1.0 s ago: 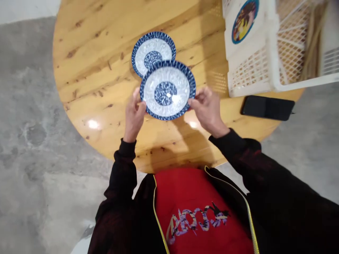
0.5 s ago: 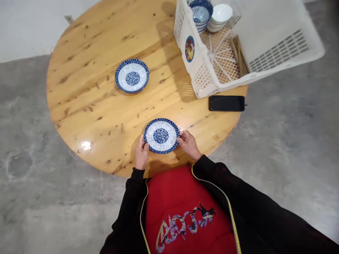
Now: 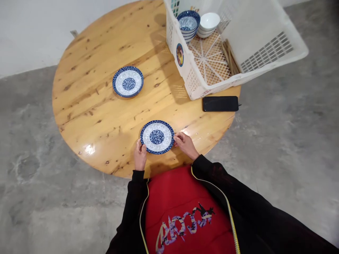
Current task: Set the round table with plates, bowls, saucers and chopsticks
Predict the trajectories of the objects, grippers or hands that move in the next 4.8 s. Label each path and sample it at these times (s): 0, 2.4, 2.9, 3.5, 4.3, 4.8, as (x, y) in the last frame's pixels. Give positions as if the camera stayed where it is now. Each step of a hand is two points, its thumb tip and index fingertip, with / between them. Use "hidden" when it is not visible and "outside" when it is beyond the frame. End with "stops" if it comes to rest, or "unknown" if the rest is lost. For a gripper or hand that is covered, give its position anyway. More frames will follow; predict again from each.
blue and white patterned plate: (157, 137) (148, 143) (143, 143) (143, 141) (146, 142) (148, 145)
right hand: (173, 137)/(175, 139) (158, 149)/(161, 149) (155, 146)/(155, 148) (156, 144)/(156, 146) (160, 144)/(160, 147) (172, 141)/(172, 145)

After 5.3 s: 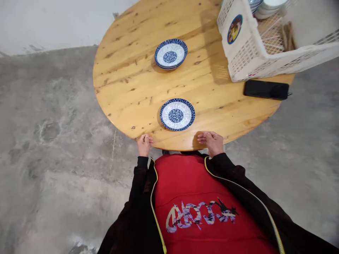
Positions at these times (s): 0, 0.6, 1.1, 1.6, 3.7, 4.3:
left hand: (148, 135)/(149, 137) (152, 129)/(154, 131) (159, 123)/(161, 124) (122, 143)/(124, 145) (154, 51)/(157, 52) (160, 51)/(160, 52)
right hand: (202, 130)/(201, 134) (198, 121)/(198, 124) (206, 113)/(205, 116) (162, 145)/(165, 145) (180, 68)/(181, 68) (180, 68)/(179, 68)

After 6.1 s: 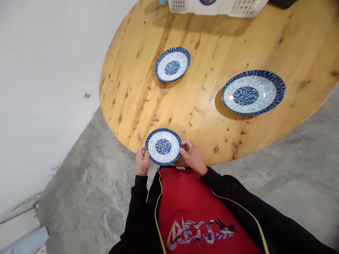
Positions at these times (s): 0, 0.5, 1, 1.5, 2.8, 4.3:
blue and white patterned plate: (164, 147) (158, 130) stops
left hand: (149, 149)/(148, 148) (144, 129)/(146, 128) (144, 129)/(146, 128) (142, 130)/(142, 132) (146, 130)/(142, 134) (133, 129)/(134, 132)
right hand: (179, 147)/(181, 146) (170, 135)/(173, 134) (167, 135)/(168, 136) (177, 142)/(177, 146) (170, 138)/(169, 140) (174, 142)/(176, 145)

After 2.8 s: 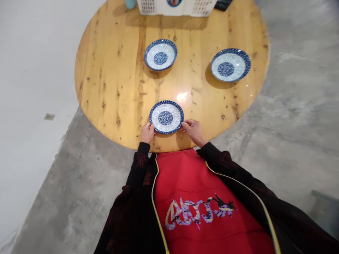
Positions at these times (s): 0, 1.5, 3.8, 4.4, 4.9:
blue and white patterned plate: (160, 55) (160, 55) (145, 86) (92, 134) (95, 105)
left hand: (152, 125)/(150, 130) (137, 129)/(139, 132) (133, 93)/(133, 91) (88, 130)/(95, 130) unknown
right hand: (180, 123)/(180, 126) (187, 124)/(188, 128) unknown

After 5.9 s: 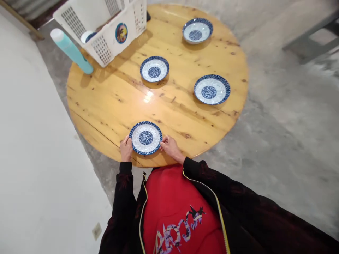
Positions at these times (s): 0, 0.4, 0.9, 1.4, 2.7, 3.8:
left hand: (131, 138)/(134, 135) (134, 137)/(137, 134) (132, 140)/(136, 142) (134, 139)/(132, 144) (134, 136)/(132, 142) (133, 141)/(135, 145)
right hand: (161, 144)/(163, 142) (163, 142)/(164, 141) (167, 140)/(167, 142) (164, 139)/(164, 140) stops

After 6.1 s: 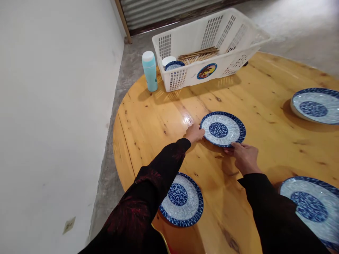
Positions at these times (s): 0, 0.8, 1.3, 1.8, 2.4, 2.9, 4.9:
blue and white patterned plate: (222, 129) (121, 166) (125, 156) (136, 137) (142, 121) (144, 119) (144, 114)
left hand: (203, 131)/(204, 135) (117, 161)/(114, 166) (117, 152)/(113, 156) (132, 131)/(127, 133) (140, 115)/(135, 115) (141, 111)/(138, 114) unknown
right hand: (228, 145)/(228, 145) (127, 179)/(132, 184) (128, 168)/(131, 172) (136, 148)/(136, 151) (140, 132)/(137, 133) (139, 130)/(135, 132) (140, 130)/(135, 131)

